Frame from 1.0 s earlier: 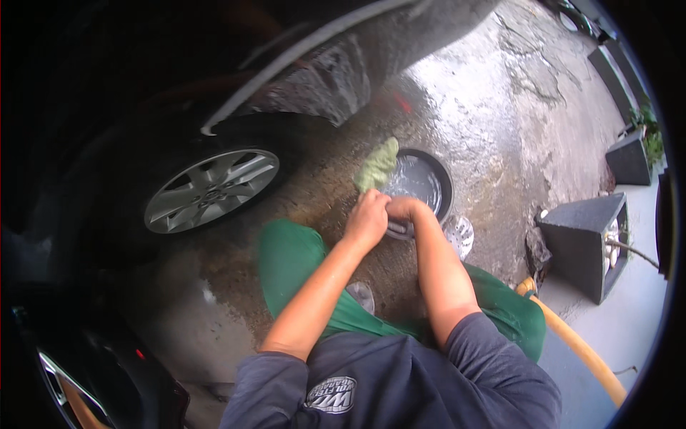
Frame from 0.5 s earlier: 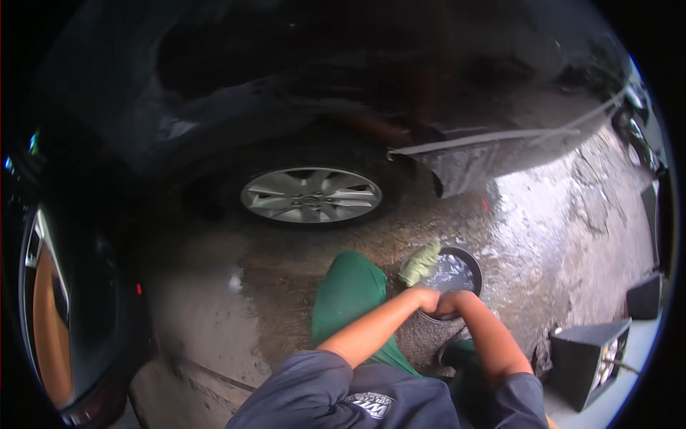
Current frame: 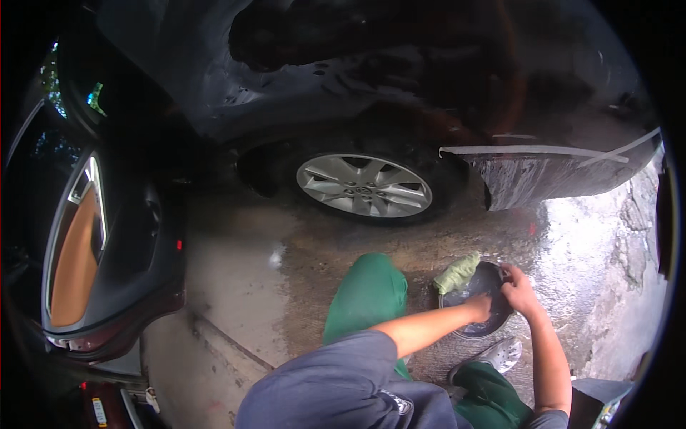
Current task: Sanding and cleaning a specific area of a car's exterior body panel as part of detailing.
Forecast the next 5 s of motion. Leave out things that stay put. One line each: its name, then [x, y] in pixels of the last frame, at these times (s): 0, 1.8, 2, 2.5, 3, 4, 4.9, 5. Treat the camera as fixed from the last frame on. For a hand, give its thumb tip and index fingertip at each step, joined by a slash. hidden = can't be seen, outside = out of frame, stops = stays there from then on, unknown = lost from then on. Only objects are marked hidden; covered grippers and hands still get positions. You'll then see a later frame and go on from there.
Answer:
blue-gray sandpaper sheet: hidden hidden hidden [444, 321] [447, 318] [440, 321] [455, 308] [459, 309]
left hand: [488, 316]/[488, 300] [483, 297]/[483, 289] [478, 301]/[475, 296] [473, 305]/[466, 305] [481, 313]/[469, 311] [471, 310]/[472, 305] [478, 307]/[474, 311] [483, 305]/[480, 306]
right hand: [506, 287]/[503, 268] [512, 274]/[522, 254] [510, 276]/[522, 253] [504, 276]/[516, 252] [510, 273]/[523, 251] stops

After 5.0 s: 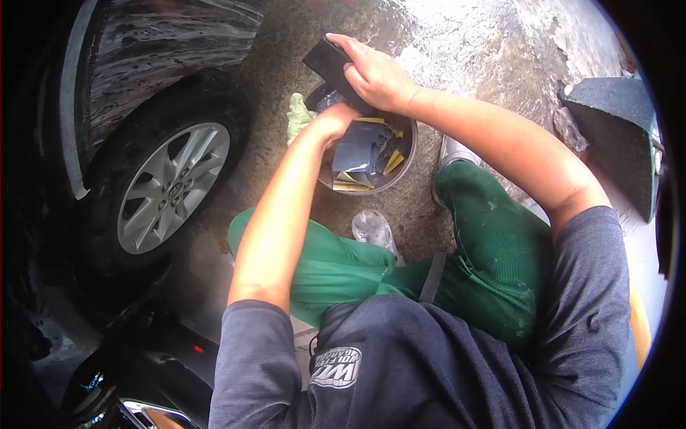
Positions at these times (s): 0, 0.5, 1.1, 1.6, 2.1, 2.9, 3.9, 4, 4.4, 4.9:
light green cloth: [298, 118] [298, 118] [298, 118] [298, 118] [298, 118] [298, 118] [298, 118] [298, 118] [272, 141] [356, 137]
black sanding block: [336, 71] [334, 73] [338, 71] [356, 83] [341, 103] [340, 121] [345, 105] [350, 97] [377, 135] [382, 112]
blue-gray sandpaper sheet: [357, 148] [366, 133] [339, 138] [308, 144] [314, 131] [321, 109] [338, 97] [343, 90] [351, 129] [352, 92]
left hand: [371, 120]/[374, 121] [370, 139]/[356, 141] [319, 143]/[318, 138] [294, 151]/[297, 148] [301, 140]/[304, 126] [319, 135]/[323, 118] [327, 114]/[327, 106] [325, 127]/[316, 115] [284, 156]/[279, 150] [366, 144]/[366, 127]
right hand: [349, 66]/[331, 34] [345, 66]/[327, 34] [344, 54]/[331, 33] [348, 66]/[343, 50] [354, 120]/[335, 80] [343, 150]/[338, 88] [356, 118]/[343, 73] [361, 121]/[355, 78] [355, 137]/[365, 125] [358, 99]/[364, 88]

